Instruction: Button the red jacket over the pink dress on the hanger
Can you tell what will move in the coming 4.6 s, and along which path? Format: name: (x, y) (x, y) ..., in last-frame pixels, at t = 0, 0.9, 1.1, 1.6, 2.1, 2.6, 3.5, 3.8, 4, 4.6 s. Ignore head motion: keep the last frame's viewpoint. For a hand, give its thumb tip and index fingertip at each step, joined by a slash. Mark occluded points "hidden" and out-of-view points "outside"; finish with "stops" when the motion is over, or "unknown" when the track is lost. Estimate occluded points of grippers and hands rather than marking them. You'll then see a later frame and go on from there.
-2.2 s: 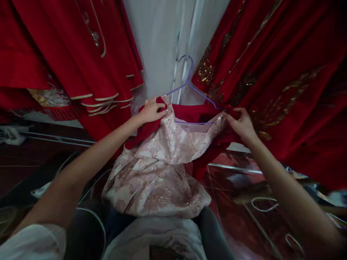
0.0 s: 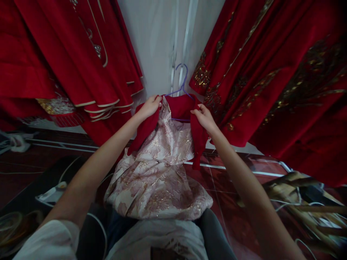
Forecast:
red jacket: (177, 114) (175, 111) (174, 111) (172, 110) (168, 105) (171, 114) (174, 111) (180, 114) (181, 116) (176, 116)
left hand: (161, 96)/(161, 101) (150, 104)/(150, 103) (145, 112)/(145, 102) (139, 104)/(141, 98) (134, 79)/(132, 72) (149, 95)/(146, 97) (146, 84)/(141, 79) (165, 108)/(159, 107) (178, 102)/(171, 108) (169, 121)/(167, 118)
right hand: (192, 111)/(196, 110) (192, 100)/(192, 96) (196, 96)/(195, 94) (193, 98)/(192, 99) (194, 99)/(194, 97) (187, 101)/(190, 103) (195, 99)/(204, 100) (194, 100)/(201, 102) (192, 100)/(199, 104) (197, 117)/(199, 114)

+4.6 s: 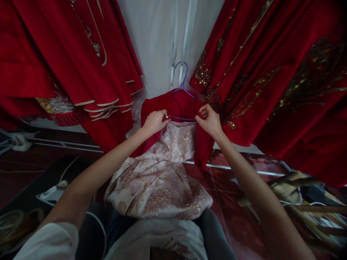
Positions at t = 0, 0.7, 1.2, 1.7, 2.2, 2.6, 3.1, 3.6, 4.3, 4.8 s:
red jacket: (176, 116) (177, 120) (176, 121) (177, 121) (177, 121) (177, 122) (175, 128) stops
left hand: (169, 121)/(167, 118) (174, 126)/(173, 122) (178, 126)/(177, 125) (178, 127)/(177, 126) (177, 127)/(178, 125) (156, 134)/(156, 134) (180, 149)/(183, 146) (162, 138)/(160, 136) (160, 134)/(159, 131) (161, 133)/(160, 131)
right hand: (197, 117)/(200, 113) (180, 125)/(183, 119) (181, 122)/(180, 119) (180, 125)/(179, 120) (180, 127)/(180, 118) (186, 144)/(189, 142) (177, 133)/(183, 132) (166, 135)/(167, 131) (163, 131)/(166, 132) (163, 130)/(166, 131)

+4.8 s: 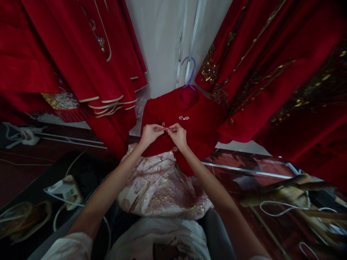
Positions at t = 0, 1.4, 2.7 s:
left hand: (164, 131)/(164, 129) (164, 148)/(167, 146) (165, 149)/(165, 142)
right hand: (167, 128)/(170, 129) (174, 147)/(179, 144) (171, 145)/(172, 142)

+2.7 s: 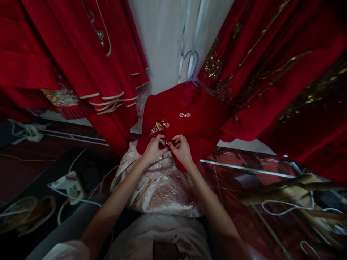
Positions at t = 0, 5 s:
red jacket: (183, 125) (175, 125)
right hand: (172, 143)/(173, 140) (104, 164)/(107, 160)

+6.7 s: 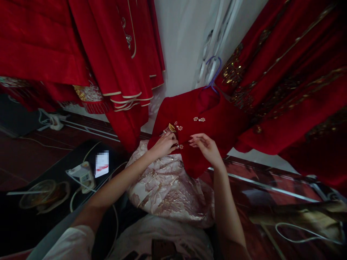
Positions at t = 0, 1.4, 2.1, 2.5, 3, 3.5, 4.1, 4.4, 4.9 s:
red jacket: (192, 129) (193, 128) (193, 128) (194, 128) (196, 130) (197, 130) (198, 131) (196, 132) (196, 122)
left hand: (179, 148)/(178, 146) (178, 128)/(179, 126) (181, 124)/(180, 124) (200, 123)/(200, 117) (202, 120)/(201, 118) (201, 118)/(200, 115) (205, 119)/(202, 117) (203, 123)/(200, 115) (191, 109)/(189, 108)
right hand: (195, 139)/(192, 137) (198, 139)/(195, 138) (201, 139)/(197, 137) (200, 139)/(196, 138) (206, 140)/(201, 138) (213, 127)/(211, 124) (217, 129)/(216, 126) (210, 106)/(210, 102) (205, 108)/(218, 110)

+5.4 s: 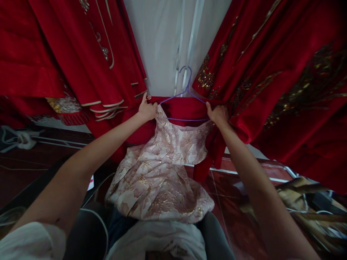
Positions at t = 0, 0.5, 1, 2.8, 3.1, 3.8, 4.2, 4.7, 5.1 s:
red jacket: (181, 116) (180, 127) (178, 132) hidden hidden hidden hidden hidden hidden
left hand: (158, 110)/(159, 108) (159, 108)/(157, 112) (159, 107)/(158, 113) (165, 111)/(164, 115) (166, 114)/(166, 117) (164, 115)/(165, 117) (149, 117)/(148, 117) (146, 120)/(146, 119) (146, 120)/(146, 119)
right hand: (208, 102)/(215, 109) (225, 102)/(218, 111) (186, 135)/(186, 141) unknown

